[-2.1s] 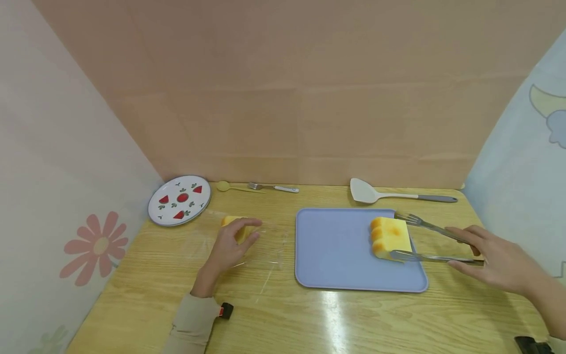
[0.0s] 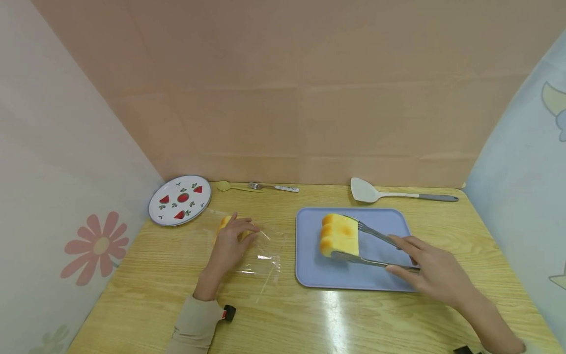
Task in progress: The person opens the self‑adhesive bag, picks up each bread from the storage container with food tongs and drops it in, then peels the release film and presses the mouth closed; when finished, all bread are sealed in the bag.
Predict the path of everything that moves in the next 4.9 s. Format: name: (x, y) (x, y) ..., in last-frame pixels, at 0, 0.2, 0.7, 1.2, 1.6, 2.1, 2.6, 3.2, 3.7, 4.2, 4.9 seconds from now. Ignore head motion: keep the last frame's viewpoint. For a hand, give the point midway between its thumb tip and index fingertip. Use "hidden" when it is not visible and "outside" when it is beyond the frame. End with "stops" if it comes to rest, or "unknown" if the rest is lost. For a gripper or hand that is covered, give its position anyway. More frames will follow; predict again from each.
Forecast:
metal food tongs: (386, 252) (375, 254) (341, 257) (326, 260) (323, 263) (317, 262) (315, 261) (314, 265) (310, 258) (306, 262) (310, 265)
yellow bread slice: (340, 237) (330, 237) (299, 237) (289, 241) (286, 246) (280, 244) (279, 250) (278, 254) (274, 246) (272, 250) (268, 251)
yellow bread slice: (231, 227) (231, 227) (231, 227) (231, 227) (231, 227) (231, 227) (231, 227) (226, 235) (239, 233) (229, 236) (229, 239)
right hand: (395, 257) (384, 259) (349, 261) (335, 268) (333, 269) (325, 270) (327, 269) (325, 271) (321, 265) (318, 269) (318, 272)

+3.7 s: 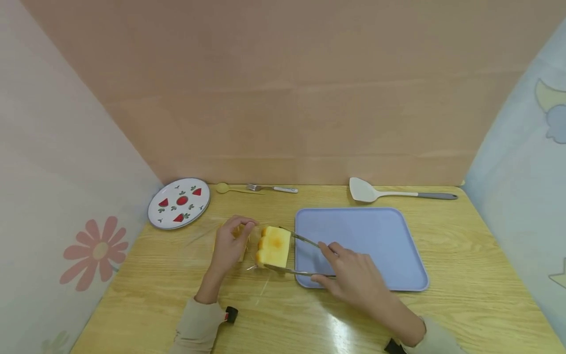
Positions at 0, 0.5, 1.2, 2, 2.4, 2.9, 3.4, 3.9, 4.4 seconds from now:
yellow bread slice: (273, 248) (271, 252) (267, 253) (263, 248) stops
yellow bread slice: (237, 236) (226, 239) (227, 241) (229, 242) (229, 241) (237, 241) (239, 240) (236, 235) (232, 236)
left hand: (259, 226) (265, 228) (261, 225) (264, 227) (264, 226) (258, 238) (260, 253) (268, 261) (271, 268)

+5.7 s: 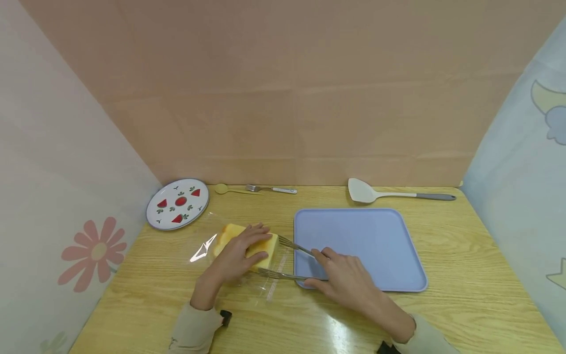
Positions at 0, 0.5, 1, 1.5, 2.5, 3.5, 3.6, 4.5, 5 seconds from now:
metal food tongs: (303, 265) (311, 261) (330, 254) (356, 245) (420, 246) (463, 252) (464, 253) (461, 258) (459, 256)
left hand: (274, 248) (270, 243) (266, 241) (262, 237) (261, 235) (261, 235) (261, 236) (261, 235) (253, 228)
right hand: (313, 271) (321, 267) (340, 260) (367, 251) (432, 252) (477, 260) (478, 261) (473, 266) (472, 262)

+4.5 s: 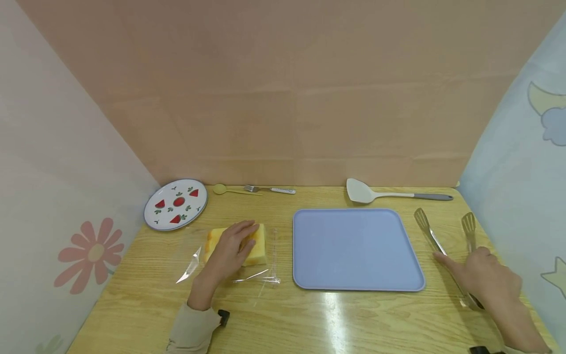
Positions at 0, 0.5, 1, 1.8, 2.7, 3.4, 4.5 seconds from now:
yellow bread slice: (254, 245) (254, 245) (252, 244) (253, 236) (259, 231) (273, 229) (270, 237)
yellow bread slice: (218, 241) (218, 241) (213, 244) (232, 246) (249, 254) (261, 256) (261, 261)
clear self-adhesive plastic bag: (230, 253) (230, 253) (230, 253) (238, 249) (254, 246) (265, 253) (266, 260)
left hand: (259, 236) (252, 228) (254, 228) (244, 219) (237, 218) (247, 220) (252, 225)
right hand: (470, 266) (469, 262) (473, 233) (373, 248) (292, 267) (278, 241) (280, 241)

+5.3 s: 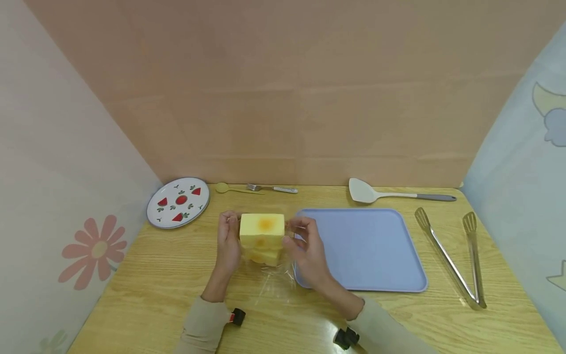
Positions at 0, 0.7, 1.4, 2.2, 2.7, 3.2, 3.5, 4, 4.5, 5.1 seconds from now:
yellow bread slice: (262, 231) (263, 231) (253, 228) (257, 227) (254, 229) (250, 223) (246, 226) (248, 232) (249, 237) (249, 238)
yellow bread slice: (262, 256) (261, 255) (255, 248) (260, 248) (256, 248) (255, 244) (249, 248) (245, 254) (250, 265) (251, 265)
clear self-adhesive plastic bag: (264, 254) (263, 253) (256, 241) (258, 241) (257, 240) (255, 235) (250, 237) (250, 240) (253, 246) (253, 246)
left hand: (237, 219) (236, 216) (229, 213) (228, 211) (225, 209) (219, 207) (216, 207) (214, 208) (210, 212) (210, 215)

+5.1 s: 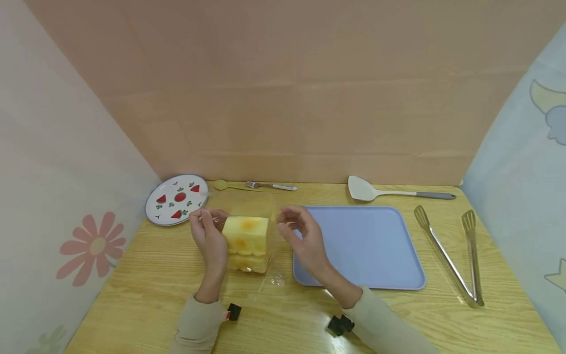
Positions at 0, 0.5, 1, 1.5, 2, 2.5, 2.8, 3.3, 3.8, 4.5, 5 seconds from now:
yellow bread slice: (246, 235) (249, 237) (251, 236) (253, 236) (264, 232) hidden hidden hidden (258, 235) (264, 245) (259, 239)
yellow bread slice: (248, 263) (251, 265) (253, 265) (254, 264) (264, 267) stops
clear self-adhesive plastic bag: (250, 244) (252, 246) (255, 246) (256, 246) (265, 251) (268, 255) (268, 255) (268, 256) (265, 252) stops
left hand: (207, 212) (212, 213) (213, 212) (214, 208) (284, 213) (288, 215) (286, 216) (281, 221) (276, 223) (277, 223) (270, 224)
right hand: (283, 220) (280, 213) (286, 213) (287, 212) (287, 213) (284, 218) (283, 220) (280, 223) (277, 227) (276, 226) (272, 229)

